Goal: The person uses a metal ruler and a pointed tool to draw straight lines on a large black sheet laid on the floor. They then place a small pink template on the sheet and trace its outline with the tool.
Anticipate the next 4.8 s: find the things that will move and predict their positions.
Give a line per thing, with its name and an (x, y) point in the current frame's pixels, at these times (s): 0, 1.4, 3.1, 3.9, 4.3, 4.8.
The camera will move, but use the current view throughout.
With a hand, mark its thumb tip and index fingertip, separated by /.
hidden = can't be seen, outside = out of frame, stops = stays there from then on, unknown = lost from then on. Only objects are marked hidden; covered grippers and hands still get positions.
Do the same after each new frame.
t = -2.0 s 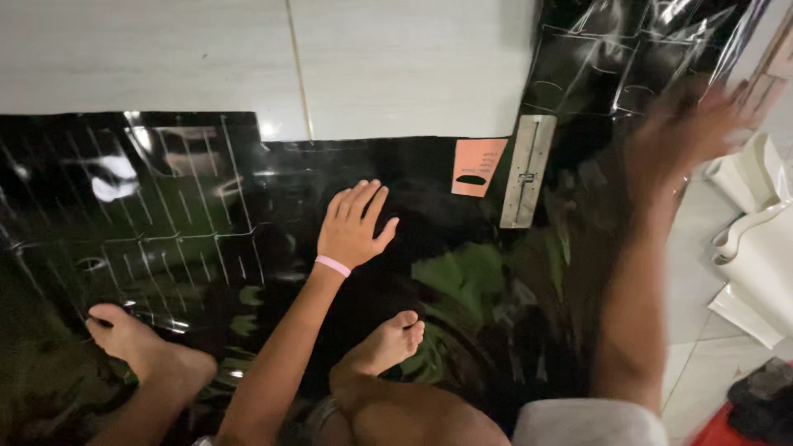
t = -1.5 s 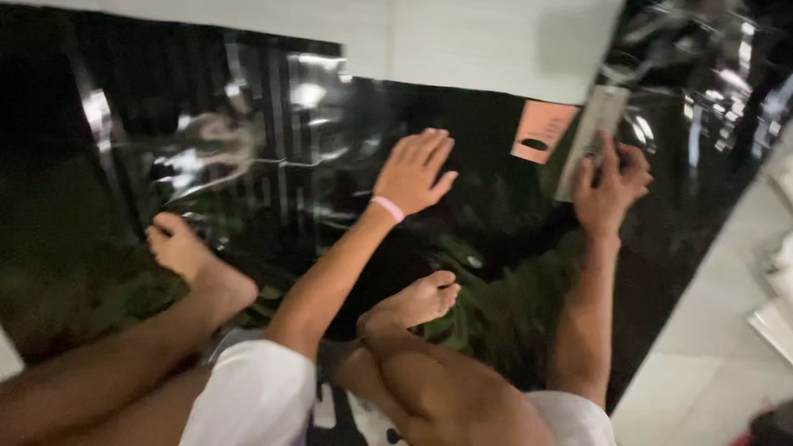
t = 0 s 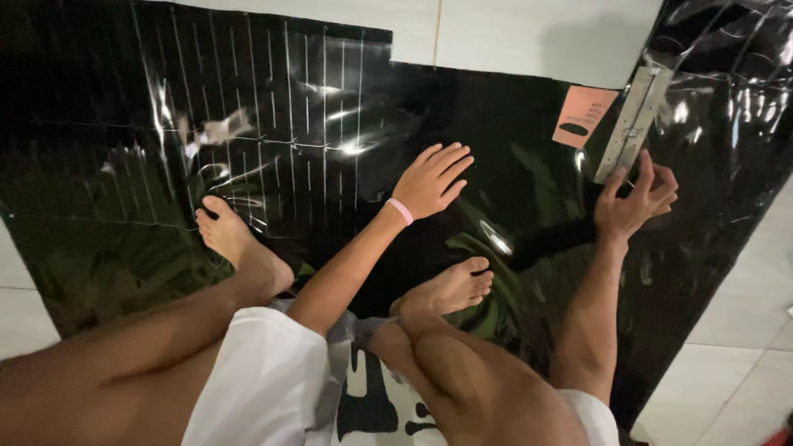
pink template with oval slot: (582, 115) (419, 96) (420, 99) (397, 80) (391, 88) (384, 84)
left hand: (464, 182)/(470, 156) (377, 99)/(373, 83) (331, 88)/(328, 61) (355, 96)/(354, 74) (353, 94)/(349, 66) (345, 98)/(351, 68)
right hand: (623, 172)/(646, 154) (425, 125)/(437, 102) (428, 135)/(439, 108) (405, 123)/(413, 96) (401, 120)/(408, 93) (396, 117)/(404, 93)

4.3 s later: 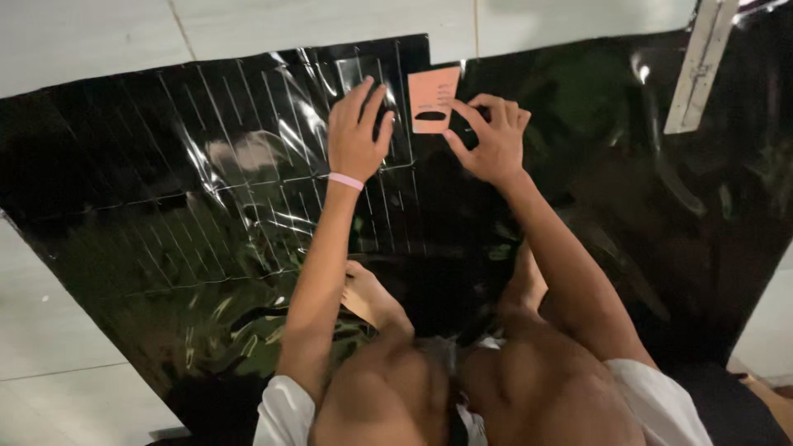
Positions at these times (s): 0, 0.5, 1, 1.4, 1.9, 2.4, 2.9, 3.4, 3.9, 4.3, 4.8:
pink template with oval slot: (432, 99) (423, 96) (422, 96) (423, 96) (422, 96) (422, 97) (422, 97) (423, 98) (419, 98) (408, 90) (416, 94)
left hand: (389, 114)/(381, 86) (383, 120)/(384, 88) (381, 121)/(397, 99) (381, 123)/(399, 100) (380, 122)/(400, 102) (380, 124)/(400, 104) (379, 125)/(399, 102) (382, 122)/(398, 99) (427, 108)/(419, 90) (405, 123)/(424, 89) (403, 126)/(418, 86)
right hand: (446, 129)/(451, 100) (438, 126)/(444, 100) (436, 131)/(440, 102) (436, 131)/(440, 101) (437, 131)/(439, 102) (437, 131)/(440, 103) (437, 129)/(439, 102) (435, 131)/(438, 102) (437, 138)/(442, 105) (413, 116)/(392, 98) (402, 136)/(388, 132)

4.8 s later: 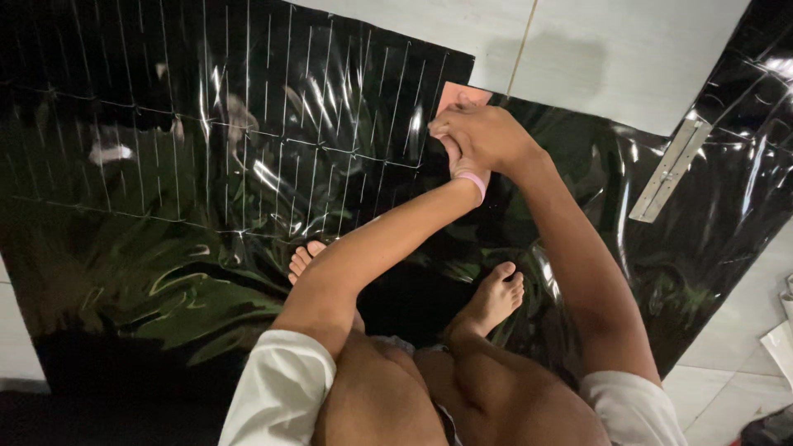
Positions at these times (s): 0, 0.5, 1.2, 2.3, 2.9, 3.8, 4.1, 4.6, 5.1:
pink template with oval slot: (460, 109) (453, 105) (468, 111) (453, 105) (506, 139) (508, 132) stops
thin pointed marking tool: hidden (481, 84) (461, 151) (461, 151) hidden hidden hidden hidden hidden
left hand: (438, 133)/(464, 102) (434, 129)/(463, 103) (447, 109)/(463, 105) (433, 126)/(462, 83) (490, 186)/(470, 188) (472, 124)/(491, 111) (469, 127)/(494, 118) (468, 127)/(496, 120) (489, 145)/(496, 123)
right hand: (448, 139)/(435, 130) (478, 97)/(470, 88) (481, 165)/(470, 161) (482, 169)/(476, 163) (513, 182)/(543, 164) (501, 161)/(532, 132) stops

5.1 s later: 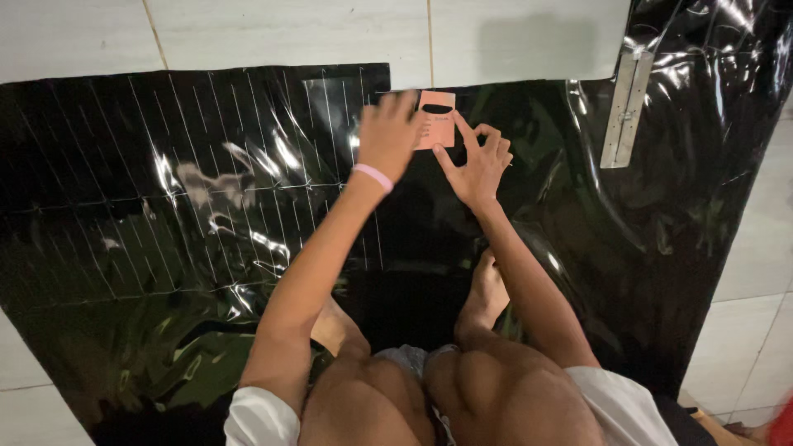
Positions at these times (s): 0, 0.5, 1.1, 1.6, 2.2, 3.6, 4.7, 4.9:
pink template with oval slot: (435, 120) (435, 113) (442, 116) (426, 120) (424, 121) (415, 114) (416, 128) (415, 128)
thin pointed marking tool: hidden hidden (477, 92) hidden hidden (420, 88) (407, 169) (406, 164)
left hand: (418, 140)/(419, 116) (421, 131)/(442, 105) (449, 129)/(452, 117) (402, 130)/(411, 109) (388, 127)/(410, 114) (403, 136)/(425, 114) (401, 137)/(414, 137) (399, 140)/(414, 134)
right hand: (438, 149)/(458, 117) (438, 127)/(431, 120) (492, 94)/(480, 93) (435, 149)/(451, 109) (431, 148)/(449, 109) (422, 110)/(421, 106) (432, 181)/(421, 175) (430, 173)/(415, 167)

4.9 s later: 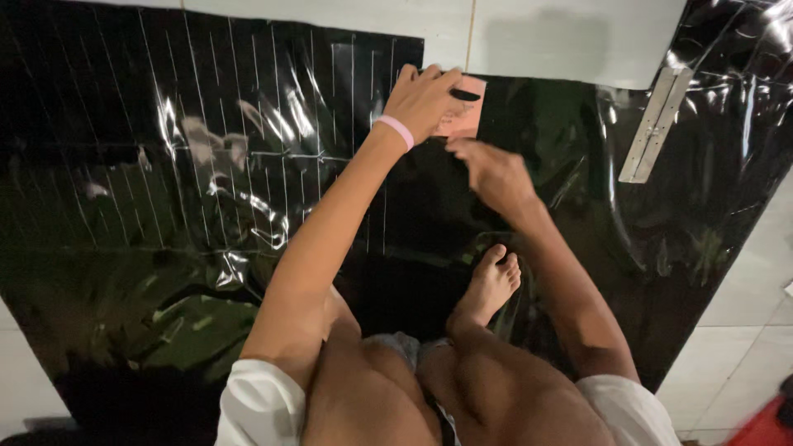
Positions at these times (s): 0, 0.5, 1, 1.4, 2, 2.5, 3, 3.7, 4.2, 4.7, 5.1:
pink template with oval slot: (461, 108) (457, 107) (454, 116) (454, 116) (454, 116) (454, 116) (454, 116) (514, 116) (505, 118) stops
thin pointed marking tool: (451, 142) (465, 99) hidden hidden hidden hidden hidden hidden hidden hidden hidden
left hand: (441, 119)/(458, 114) (429, 120)/(462, 62) (458, 58)/(471, 30) outside outside outside (482, 88)/(518, 63) (483, 114)/(465, 103) (468, 130)/(480, 114) stops
right hand: (474, 155)/(461, 147) (481, 103)/(474, 100) (679, 2)/(673, 8) outside outside outside (532, 163)/(547, 153) (520, 153)/(546, 130) (498, 148)/(526, 112) stops

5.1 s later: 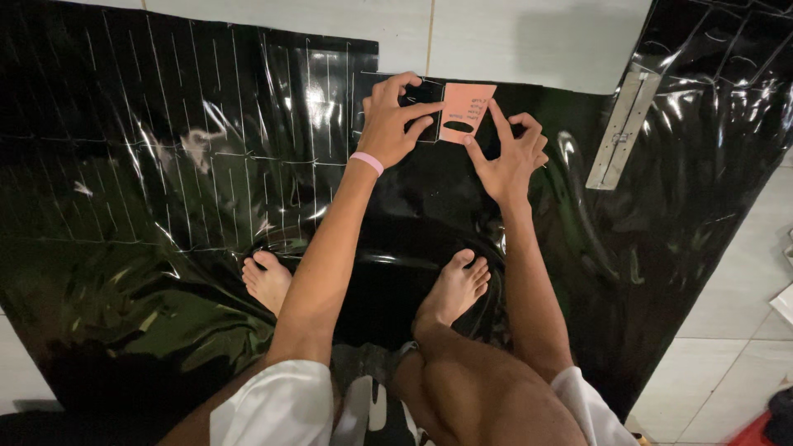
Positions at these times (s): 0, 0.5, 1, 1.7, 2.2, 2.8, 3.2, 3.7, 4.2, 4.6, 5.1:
pink template with oval slot: (465, 113) (464, 112) (463, 109) (464, 106) (471, 104) (467, 107) (476, 109) (476, 108) (477, 109) (479, 110) (487, 115)
thin pointed marking tool: hidden hidden hidden (445, 121) (446, 123) (458, 78) (522, 82) (476, 153) (491, 144) (494, 129) (534, 181)
left hand: (431, 124)/(441, 109) (441, 135)/(440, 111) (448, 129)/(461, 108) (444, 130)/(455, 105) (456, 133)/(468, 120) (451, 129)/(465, 109) (485, 124)/(486, 110) (451, 122)/(474, 109) (450, 126)/(477, 104) (450, 131)/(479, 99) (484, 129)/(478, 129)
right hand: (463, 141)/(491, 106) (464, 141)/(491, 106) (525, 96)/(526, 85) (468, 142)/(453, 133) (462, 131)/(451, 124) (463, 105)/(470, 81) (546, 88)/(527, 84) (493, 159)/(485, 148) (506, 158)/(495, 149) (506, 140)/(496, 132) (555, 172)/(547, 172)

